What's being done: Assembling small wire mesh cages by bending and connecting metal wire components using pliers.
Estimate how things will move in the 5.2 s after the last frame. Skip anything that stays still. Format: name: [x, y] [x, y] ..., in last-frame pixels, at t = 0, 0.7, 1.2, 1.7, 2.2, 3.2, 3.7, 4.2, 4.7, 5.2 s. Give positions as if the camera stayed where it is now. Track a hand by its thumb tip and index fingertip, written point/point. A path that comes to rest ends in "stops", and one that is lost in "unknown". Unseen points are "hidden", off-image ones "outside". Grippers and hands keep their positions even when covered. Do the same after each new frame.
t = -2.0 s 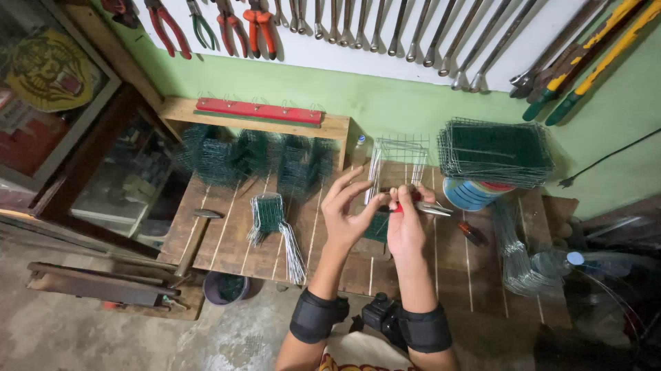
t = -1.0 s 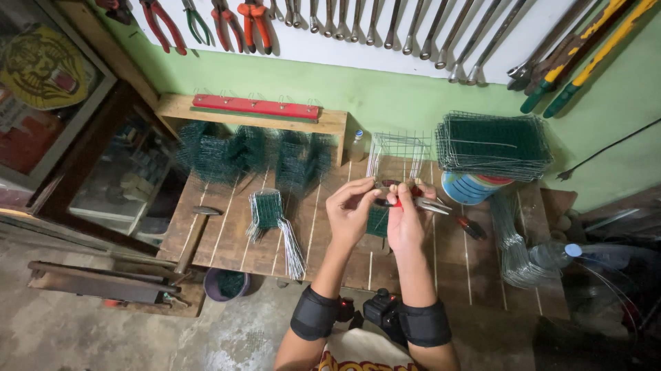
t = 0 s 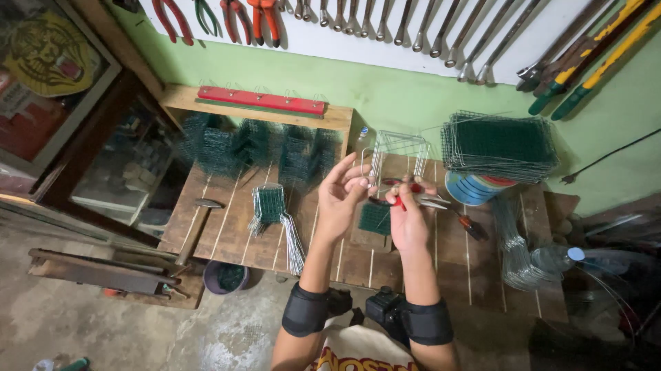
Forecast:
red and black handled long-nose pliers: [421, 198] [423, 199] [426, 201] [426, 204] [443, 197] [458, 202] [419, 205] [410, 217] [427, 210] [452, 205]
small wire mesh panel with bent wire frame: [397, 160] [388, 164] [390, 170] [388, 175] [406, 174] [412, 180] [381, 178] [362, 188] [378, 175] [400, 174]
left hand: [363, 182]/[355, 155] [366, 184]/[357, 157] [367, 186]/[358, 153] [368, 189]/[362, 157] [396, 199]/[384, 154] [414, 204]/[408, 169] [373, 203]/[367, 170] [355, 209]/[344, 170] [372, 199]/[361, 161] [403, 198]/[395, 163]
right hand: [404, 189]/[419, 178] [400, 187]/[416, 173] [403, 189]/[415, 170] [403, 196]/[416, 173] [418, 193]/[426, 172] [442, 190]/[435, 178] [401, 195]/[396, 180] [396, 198]/[392, 189] [410, 187]/[409, 179] [437, 183]/[436, 173]

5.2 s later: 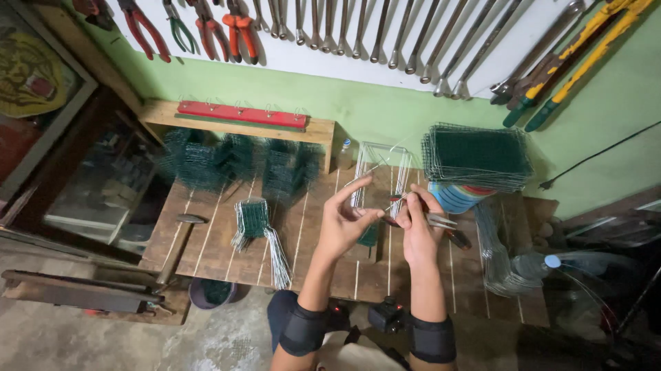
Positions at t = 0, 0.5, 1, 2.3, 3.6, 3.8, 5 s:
small wire mesh panel with bent wire frame: [376, 189] [377, 188] [375, 184] [376, 194] [366, 205] [365, 206] [362, 191]
left hand: [378, 212]/[370, 179] [377, 212]/[367, 169] [376, 211]/[366, 168] [373, 220]/[367, 173] [361, 233]/[362, 186] [359, 233]/[362, 186] [365, 218]/[355, 174]
right hand: [412, 196]/[411, 186] [410, 195]/[402, 186] [410, 197]/[403, 185] [409, 204]/[410, 194] [403, 215]/[395, 212] [399, 213]/[394, 214] [398, 197]/[395, 197]

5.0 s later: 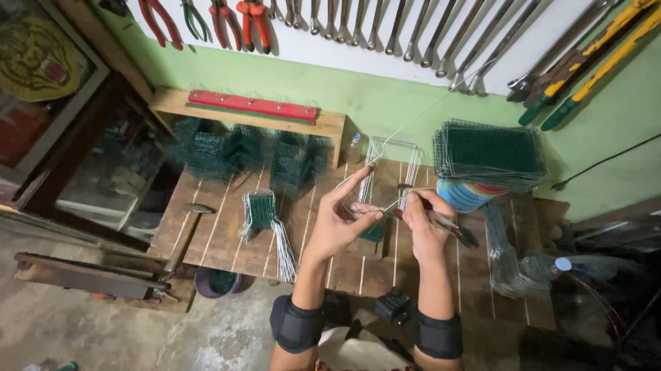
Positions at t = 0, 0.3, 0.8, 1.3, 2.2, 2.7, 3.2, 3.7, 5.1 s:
red and black handled long-nose pliers: [432, 214] [426, 210] [419, 205] [419, 204] [411, 205] [404, 204] [404, 205] [410, 207] [418, 188]
left hand: [377, 215]/[367, 169] [375, 211]/[366, 165] [372, 205]/[361, 161] [366, 202]/[350, 156] [362, 203]/[349, 158] [360, 205]/[353, 165] [360, 206]/[351, 163] [370, 219]/[363, 170] [365, 221]/[373, 174]
right hand: [411, 195]/[408, 195] [405, 190]/[403, 187] [401, 186]/[399, 186] [407, 182]/[395, 185] [401, 192]/[400, 199] [393, 193]/[399, 187] [389, 193]/[395, 194] [399, 197]/[406, 196] [400, 214]/[411, 185]

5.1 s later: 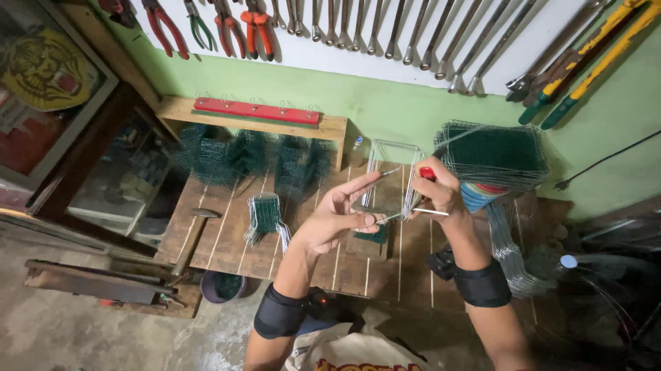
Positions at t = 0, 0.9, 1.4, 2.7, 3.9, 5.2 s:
red and black handled long-nose pliers: [421, 189] [412, 208] [411, 204] [412, 182] [411, 186] [397, 182]
small wire mesh panel with bent wire frame: [382, 197] [388, 196] [387, 191] [374, 163] [377, 169] [359, 165]
left hand: [370, 222]/[377, 175] [378, 216]/[388, 189] [382, 213]/[384, 180] [365, 187]/[364, 144] [367, 187]/[369, 159] [353, 193]/[344, 140]
right hand: [404, 215]/[415, 185] [417, 199]/[419, 220] [418, 197]/[412, 211] [400, 180]/[402, 178] [402, 177]/[397, 188] [387, 181]/[393, 181]

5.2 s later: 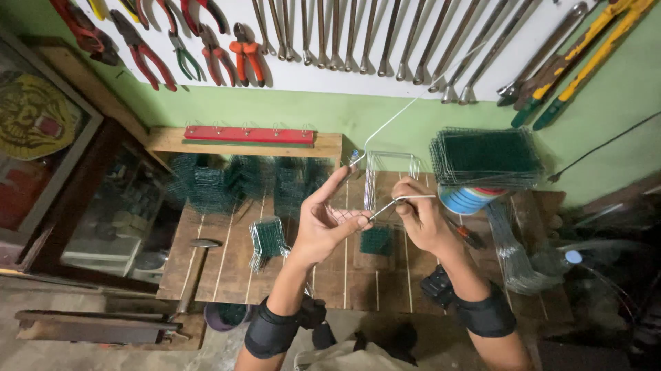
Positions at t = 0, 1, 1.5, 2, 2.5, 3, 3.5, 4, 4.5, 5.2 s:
red and black handled long-nose pliers: [403, 204] [398, 200] [422, 213] [424, 213] [428, 216] [429, 217] [433, 216] [418, 206] [422, 178] [419, 206]
small wire mesh panel with bent wire frame: [364, 191] [361, 189] [362, 194] [365, 199] [369, 202] [370, 203] [372, 203] [372, 185] [378, 183] [380, 181]
left hand: [361, 219]/[345, 167] [361, 221]/[348, 163] [362, 224]/[347, 166] [362, 228]/[349, 173] [365, 232]/[355, 178] [366, 234]/[356, 178] [369, 231]/[359, 177] [374, 216]/[353, 165] [350, 198]/[354, 178] [363, 204]/[355, 197]
right hand: [395, 206]/[398, 203] [400, 215]/[388, 183] [399, 203]/[395, 200] [402, 205]/[400, 200] [403, 211]/[401, 207] [405, 213]/[403, 209] [407, 212]/[406, 207] [398, 195]/[398, 203] [397, 173]/[401, 181] [400, 198]/[398, 189]

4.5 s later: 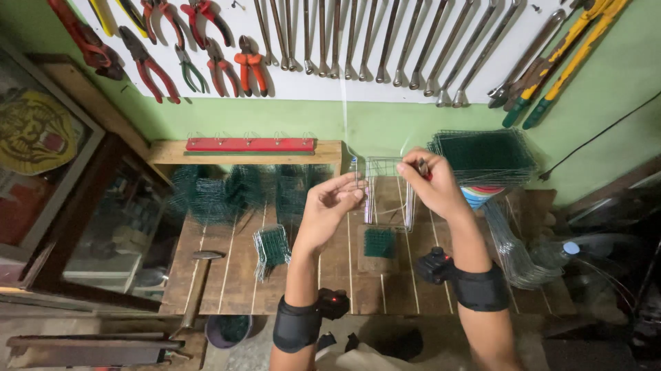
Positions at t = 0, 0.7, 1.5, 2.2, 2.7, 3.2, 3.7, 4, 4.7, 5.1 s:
red and black handled long-nose pliers: [424, 171] [421, 199] [426, 201] [419, 202] [413, 203] [411, 207] [409, 206] [406, 208] [414, 209] [415, 209]
small wire mesh panel with bent wire frame: [382, 177] [384, 177] [383, 178] [380, 170] [379, 192] [381, 189] [378, 192] [373, 194] [382, 190] [383, 187]
left hand: [356, 193]/[359, 174] [369, 198]/[360, 192] [370, 201]/[361, 193] [362, 199]/[357, 184] [356, 197]/[359, 181] [348, 202]/[360, 187] [346, 211]/[351, 199] [346, 210]/[349, 197] [353, 209]/[356, 196] [357, 205]/[360, 182]
right hand: [400, 167]/[404, 175] [403, 192]/[401, 184] [414, 187]/[410, 179] [400, 196]/[402, 181] [392, 199]/[388, 195] [397, 196]/[397, 196] [395, 201]/[397, 196] [392, 202]/[393, 197] [398, 198]/[397, 195] [400, 194]/[399, 196]

